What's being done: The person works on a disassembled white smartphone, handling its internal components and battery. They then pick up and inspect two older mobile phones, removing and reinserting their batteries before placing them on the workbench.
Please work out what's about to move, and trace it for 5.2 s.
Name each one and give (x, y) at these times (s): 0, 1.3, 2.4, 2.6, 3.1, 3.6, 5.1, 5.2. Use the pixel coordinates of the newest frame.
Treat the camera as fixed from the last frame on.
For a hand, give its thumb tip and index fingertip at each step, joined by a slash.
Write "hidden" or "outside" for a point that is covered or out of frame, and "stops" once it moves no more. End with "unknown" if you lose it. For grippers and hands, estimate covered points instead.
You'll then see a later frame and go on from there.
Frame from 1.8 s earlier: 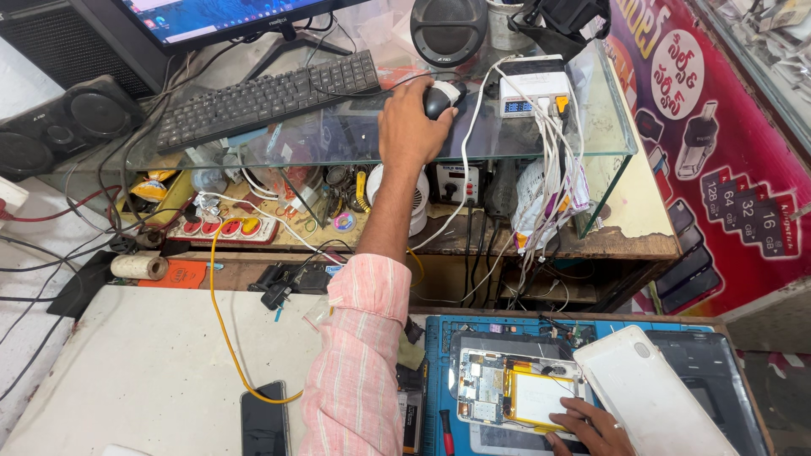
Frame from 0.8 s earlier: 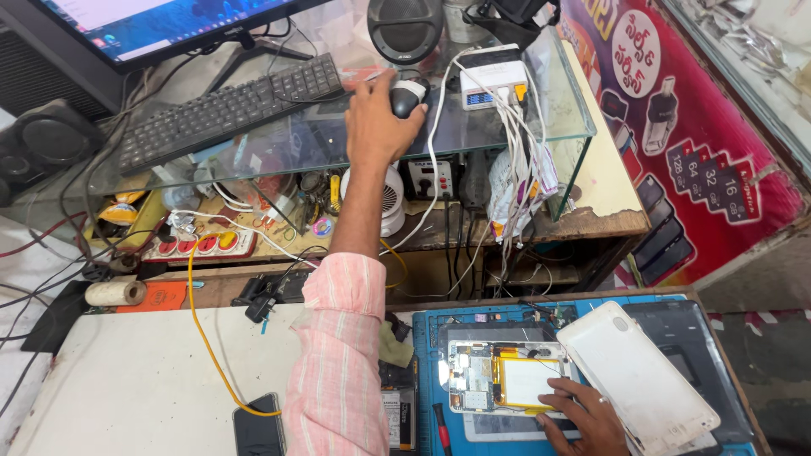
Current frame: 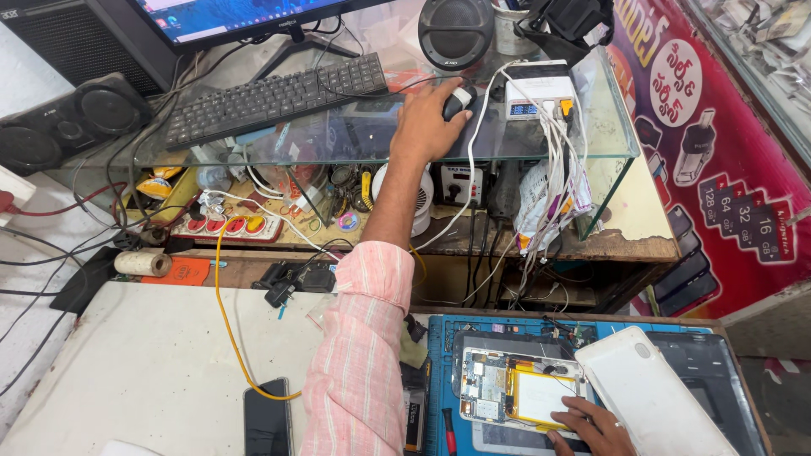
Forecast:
left hand: (468, 116)/(460, 76) (470, 118)/(462, 79) (470, 119)/(464, 80) (470, 120)/(464, 80) (471, 119)/(465, 79) (470, 117)/(462, 78) (323, 289)/(362, 258) (398, 373)/(428, 352)

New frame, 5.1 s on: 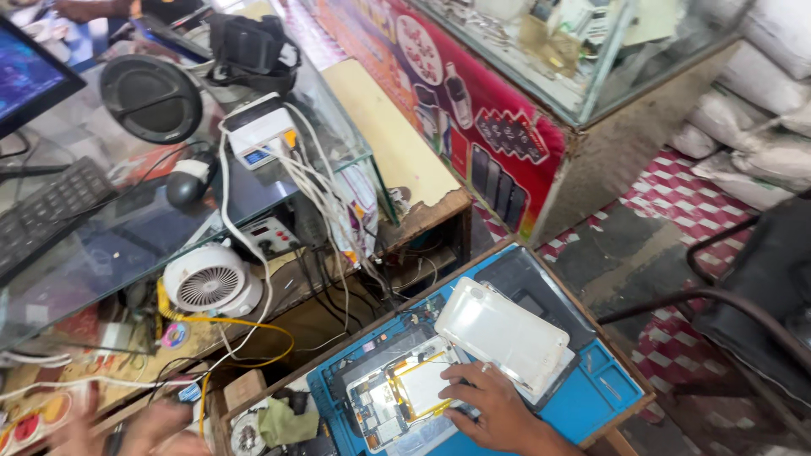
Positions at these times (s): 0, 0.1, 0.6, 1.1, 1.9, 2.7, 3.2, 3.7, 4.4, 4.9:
white tablet back cover: (502, 336) (502, 336) (502, 336) (502, 336) (502, 336) (502, 336) (502, 336) (502, 336) (492, 353) (493, 350)
left hand: (137, 451)/(167, 388) (294, 455)/(314, 413) (504, 445)/(488, 397) (480, 424)/(475, 424) (478, 406)/(474, 412) (476, 409)/(472, 414) (476, 417)/(477, 410) outside/(473, 437) (462, 440)/(448, 410) (463, 440)/(453, 412)
right hand: (451, 416)/(448, 399) (450, 415)/(447, 399) (459, 415)/(455, 383) (460, 430)/(465, 419) (466, 407)/(458, 390) (466, 408)/(455, 388) (463, 413)/(454, 396) outside/(449, 436) (520, 409)/(533, 351) (553, 347)/(557, 313)

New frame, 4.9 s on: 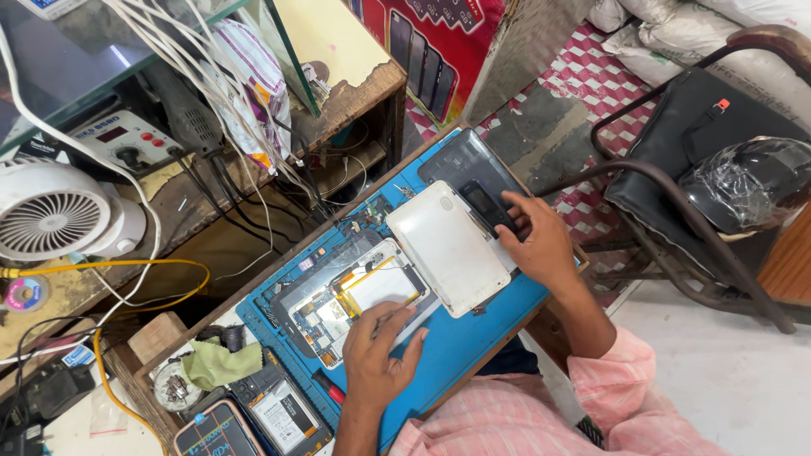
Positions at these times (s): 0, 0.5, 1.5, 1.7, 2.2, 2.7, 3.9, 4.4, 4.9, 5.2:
small black keypad phone: (488, 209) (374, 277) (340, 275) (346, 276) (348, 279) (335, 282) (321, 294) (316, 296) stops
blue phone back cover: hidden (376, 272) (343, 270) (351, 271) (365, 260) (350, 260) (377, 246) (393, 246) (391, 248) (388, 254)
left hand: (422, 332)/(410, 308) (396, 294)/(324, 249) (364, 286)/(297, 244) (369, 287)/(297, 245) (371, 294)/(305, 243) (341, 285)/(305, 247) (241, 320)/(290, 251) (233, 332)/(289, 252) (218, 339)/(276, 254) (220, 341)/(277, 256)
right hand: (499, 230)/(503, 196) (403, 286)/(394, 266) (383, 293)/(355, 264) (389, 288)/(362, 262) (395, 275)/(370, 247) (383, 283)/(368, 253) (396, 254)/(395, 237) (400, 255)/(420, 259) (400, 257)/(418, 261) (400, 262)/(416, 262)

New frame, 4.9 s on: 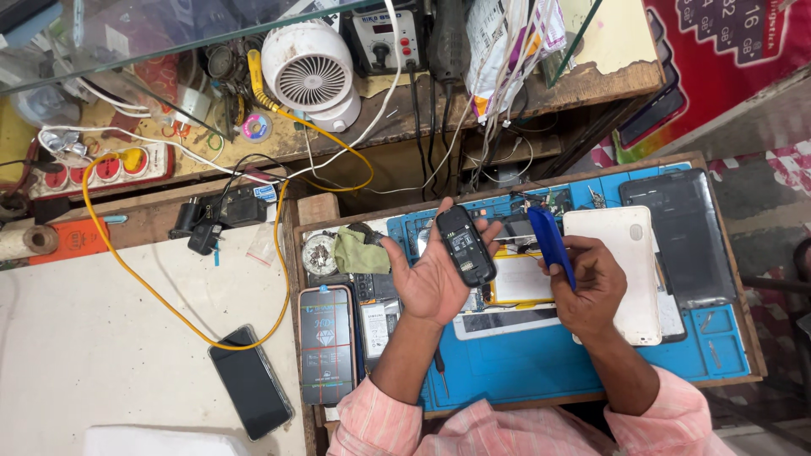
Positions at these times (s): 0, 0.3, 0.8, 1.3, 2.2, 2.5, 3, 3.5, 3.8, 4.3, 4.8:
small black keypad phone: (465, 246) (466, 247) (476, 250) (489, 259) (480, 261) (480, 265) (498, 256) (483, 255) (487, 258) (495, 250) (496, 250)
blue phone back cover: (553, 247) (545, 251) (539, 253) (493, 254) (484, 257) (483, 260) (500, 252) hidden hidden hidden hidden
left hand: (376, 241)/(451, 197) (375, 244)/(450, 199) (420, 248)/(459, 200) (496, 262)/(475, 207) (455, 241)/(464, 226) (442, 242)/(454, 233) (485, 250)/(473, 208) (468, 236)/(469, 207) (480, 241)/(479, 212) (506, 261)/(497, 227) (509, 261)/(505, 242)
right hand: (556, 260)/(574, 273) (552, 265)/(571, 273) (546, 268)/(562, 270) (494, 305)/(504, 263) (506, 280)/(517, 272) (503, 292)/(517, 276) (516, 273)/(525, 254) (494, 300)/(504, 261) (493, 300)/(508, 254) (501, 291)/(520, 239) (502, 292)/(522, 238)

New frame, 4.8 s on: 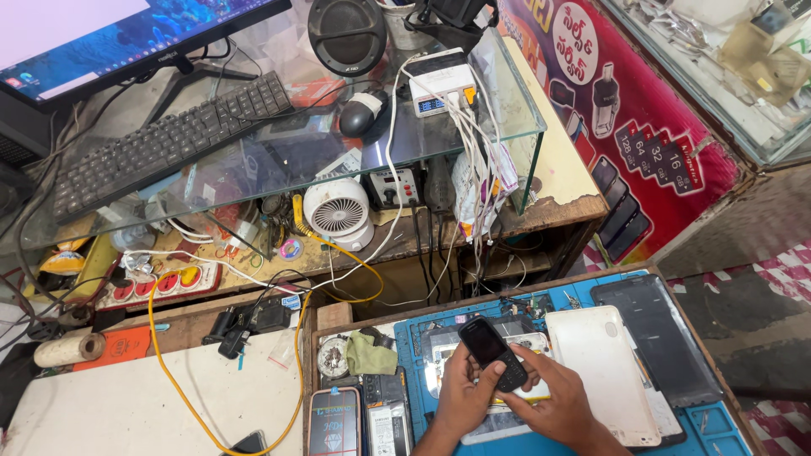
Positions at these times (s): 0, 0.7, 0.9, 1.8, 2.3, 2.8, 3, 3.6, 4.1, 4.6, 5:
left hand: (503, 363)/(498, 346) (508, 365)/(501, 343) (509, 367)/(501, 342) (508, 366)/(458, 311) (504, 365)/(456, 311) (507, 370)/(454, 311) (507, 370)/(457, 310) (510, 370)/(476, 315) (513, 373)/(479, 316) (512, 371)/(479, 318) (514, 379)/(477, 323)
right hand: (503, 399)/(514, 343) (503, 401)/(518, 341) (505, 398)/(519, 341) (513, 385)/(517, 343) (520, 384)/(514, 351) (522, 386)/(511, 358) (523, 387)/(511, 357) (518, 395)/(509, 355) (525, 395)/(516, 356) (525, 397)/(516, 360) (532, 402)/(518, 363)

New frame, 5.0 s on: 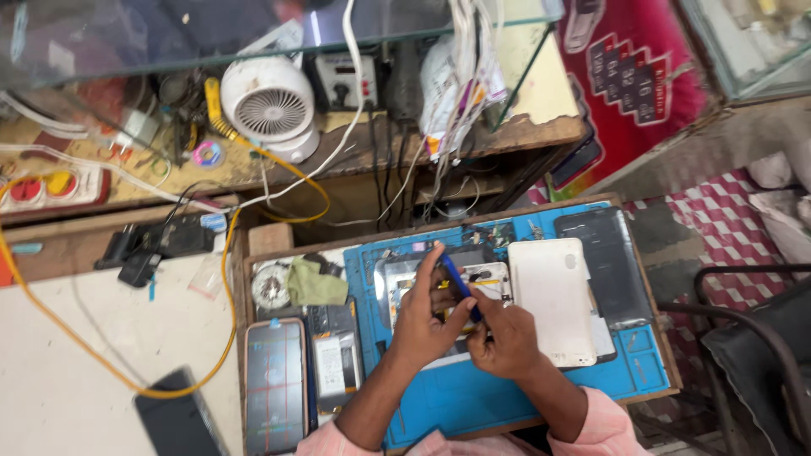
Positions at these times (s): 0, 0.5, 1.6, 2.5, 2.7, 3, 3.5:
small black keypad phone: (456, 286) (452, 281) (442, 283) (440, 289) (441, 292) (441, 293) (433, 296)
blue phone back cover: (460, 284) (458, 279) (445, 276) (445, 277) (444, 281) (444, 283) (437, 285)
left hand: (470, 304)/(435, 247) (461, 301)/(432, 239) (414, 279)/(414, 258) (416, 283)/(415, 266) (408, 280)/(424, 268) (402, 275)/(421, 267) (411, 279)/(417, 264)
right hand: (481, 323)/(473, 287) (476, 316)/(471, 276) (473, 302)/(468, 274) (472, 303)/(464, 282) (472, 306)/(464, 282) (471, 306)/(465, 283) (461, 313)/(455, 290)

